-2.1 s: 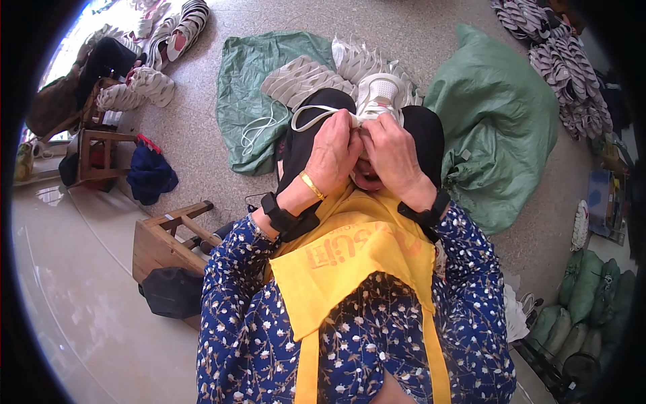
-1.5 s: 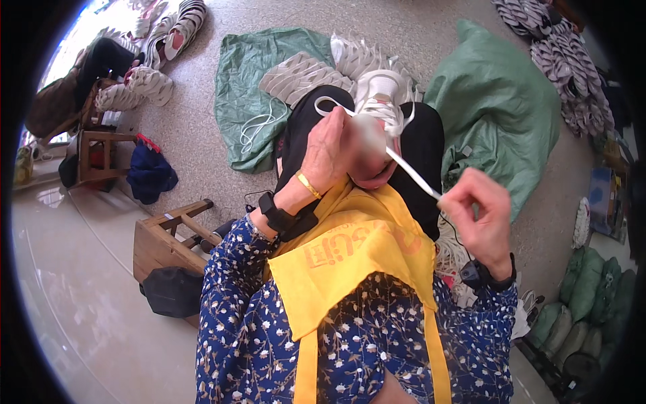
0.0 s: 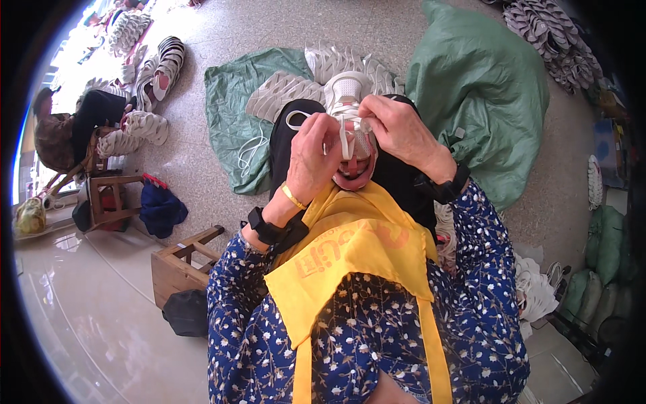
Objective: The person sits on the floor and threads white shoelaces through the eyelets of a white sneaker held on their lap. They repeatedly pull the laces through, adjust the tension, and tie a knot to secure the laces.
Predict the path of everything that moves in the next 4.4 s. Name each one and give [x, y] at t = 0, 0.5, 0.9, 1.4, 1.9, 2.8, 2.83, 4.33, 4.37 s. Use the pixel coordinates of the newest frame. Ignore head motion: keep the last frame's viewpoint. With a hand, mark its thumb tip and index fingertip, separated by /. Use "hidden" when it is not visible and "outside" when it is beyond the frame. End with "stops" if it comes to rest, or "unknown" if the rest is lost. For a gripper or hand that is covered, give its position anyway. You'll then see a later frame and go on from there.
white shoelace: [347, 117] [359, 122] [351, 117] [346, 129] [350, 131] [353, 133] [353, 133] [351, 127] [351, 127]
left hand: [340, 136]/[336, 131] [351, 121]/[344, 119] [336, 114]/[330, 119] [208, 138]/[210, 143] [303, 131]/[293, 132] [322, 127]/[320, 127] stops
right hand: [369, 118]/[367, 112] [380, 140]/[378, 132] [368, 128]/[367, 136] [442, 140]/[443, 147] [447, 143]/[445, 146] [465, 152]/[465, 154] [465, 152]/[464, 154] [379, 129]/[380, 131] [378, 129]/[379, 131]

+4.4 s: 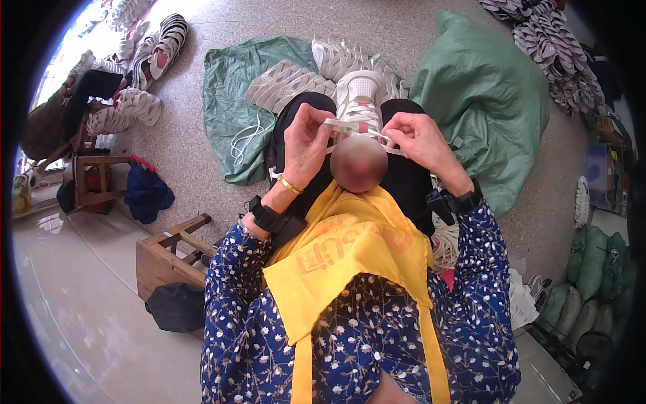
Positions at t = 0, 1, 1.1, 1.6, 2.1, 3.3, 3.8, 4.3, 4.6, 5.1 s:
left hand: [330, 120]/[325, 121] [330, 121]/[326, 121] [331, 121]/[326, 121] [338, 125]/[329, 123] [331, 124]/[324, 123] [327, 156]/[321, 151] [321, 145]/[315, 145] [281, 146]/[277, 146] [254, 153]/[251, 152] [238, 152]/[234, 150]
right hand: [386, 131]/[386, 133] [389, 124]/[392, 136] [388, 123]/[393, 135] [386, 131]/[392, 137] [385, 131]/[385, 130] [405, 143]/[409, 130] [401, 147]/[402, 141] [446, 153]/[445, 149] [458, 164]/[457, 160] [456, 172]/[457, 172]

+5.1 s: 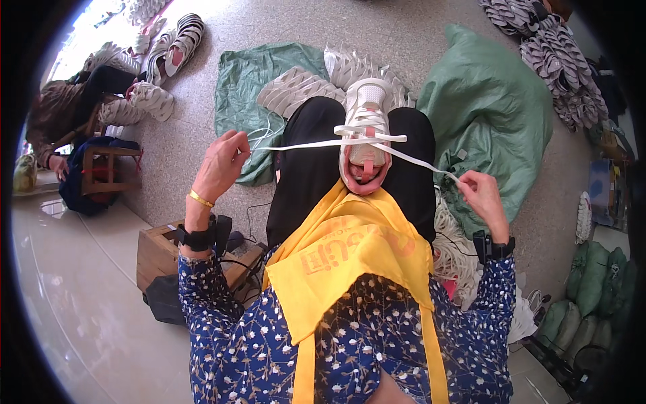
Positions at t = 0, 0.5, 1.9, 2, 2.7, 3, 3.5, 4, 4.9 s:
white shoelace: [367, 136] [367, 129] [367, 128] [367, 127] [372, 130] [372, 130] [371, 129] [371, 128] [368, 123]
left hand: [247, 150]/[243, 148] [328, 114]/[324, 119] [346, 144]/[342, 144] [347, 145]/[344, 145] [346, 144]/[338, 144] [346, 144]/[336, 143] [347, 145]/[341, 143] [350, 151]/[340, 140] [345, 136]/[341, 128]
right hand: [461, 183]/[461, 182] [436, 123]/[431, 127] [406, 151]/[409, 148] [405, 150]/[408, 147] [399, 149]/[403, 148] [399, 154]/[404, 152] [390, 149]/[396, 145] [390, 156]/[399, 149] [398, 148]/[396, 143]

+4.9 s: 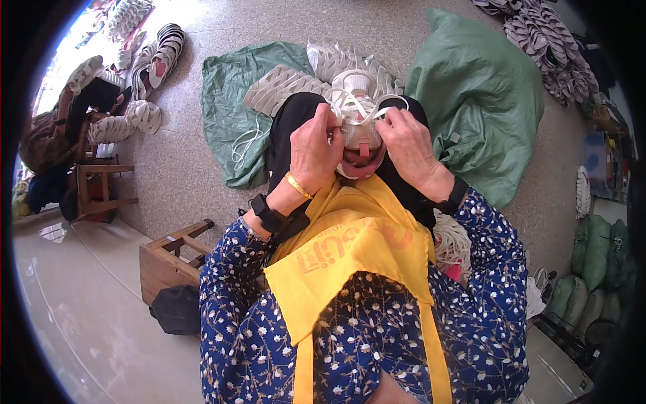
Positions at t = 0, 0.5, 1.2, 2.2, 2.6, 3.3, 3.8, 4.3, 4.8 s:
white and pink sneaker upper: [356, 125] [359, 124] [354, 124] [355, 126] [357, 126] [354, 123] [339, 116] [344, 119] [358, 112]
white shoelace: [356, 113] [360, 114] [354, 112] [357, 125] [358, 124] [354, 121] [316, 103] [319, 105] [345, 101]
left hand: [334, 128]/[330, 121] [337, 131]/[328, 127] [337, 131]/[326, 127] [328, 124]/[320, 125] [314, 120]/[313, 123] [357, 190]/[358, 170] [321, 161]/[314, 149] [331, 174]/[328, 157] [351, 165]/[363, 147]
right hand: [389, 136]/[386, 131] [349, 178]/[352, 175] [351, 138]/[356, 137] [391, 127]/[392, 133] [398, 124]/[399, 129] [379, 127]/[388, 125] [384, 150]/[380, 141] [377, 150]/[373, 138] [404, 132]/[400, 120]

